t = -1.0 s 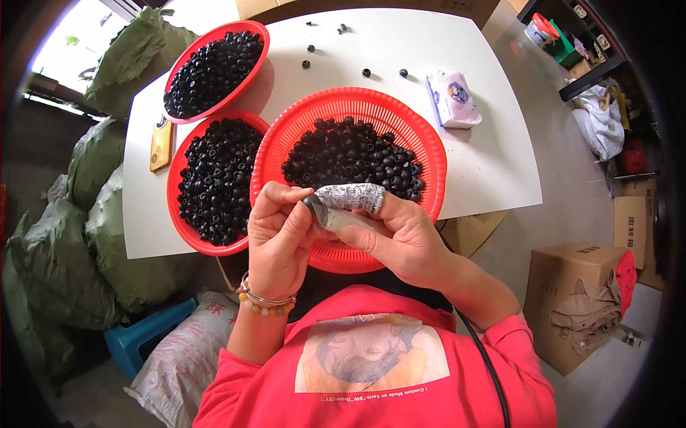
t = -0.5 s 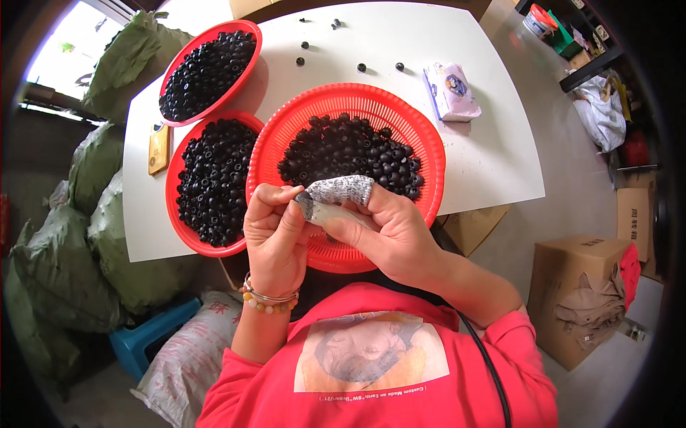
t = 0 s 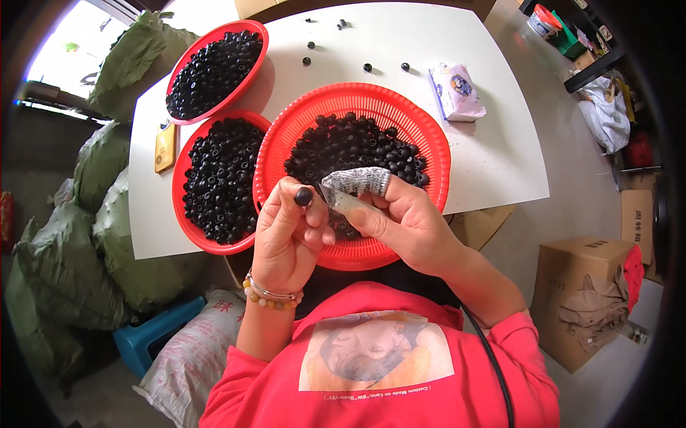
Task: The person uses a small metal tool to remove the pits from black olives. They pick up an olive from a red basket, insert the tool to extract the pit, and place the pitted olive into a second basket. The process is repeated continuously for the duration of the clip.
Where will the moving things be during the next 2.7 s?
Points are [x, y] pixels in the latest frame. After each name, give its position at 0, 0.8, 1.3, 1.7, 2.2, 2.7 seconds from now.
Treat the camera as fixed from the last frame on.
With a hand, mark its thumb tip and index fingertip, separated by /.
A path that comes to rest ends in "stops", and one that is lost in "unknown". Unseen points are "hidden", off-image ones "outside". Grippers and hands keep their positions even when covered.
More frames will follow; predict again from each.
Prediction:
small black olive: [303, 197] [307, 208] [308, 200] [317, 210] [311, 199] [314, 204]
small metal blade tool: [344, 201] [337, 220] [343, 188] [346, 173] [341, 216] [344, 209]
left hand: [280, 195]/[297, 197] [287, 198]/[301, 198] [283, 189]/[307, 197] [294, 194]/[316, 207] [295, 198]/[300, 193] [300, 198]/[306, 193]
right hand: [359, 213]/[339, 186] [347, 231]/[326, 201] [355, 194]/[336, 179] [349, 183]/[333, 172] [350, 228]/[334, 197] [354, 217]/[334, 193]

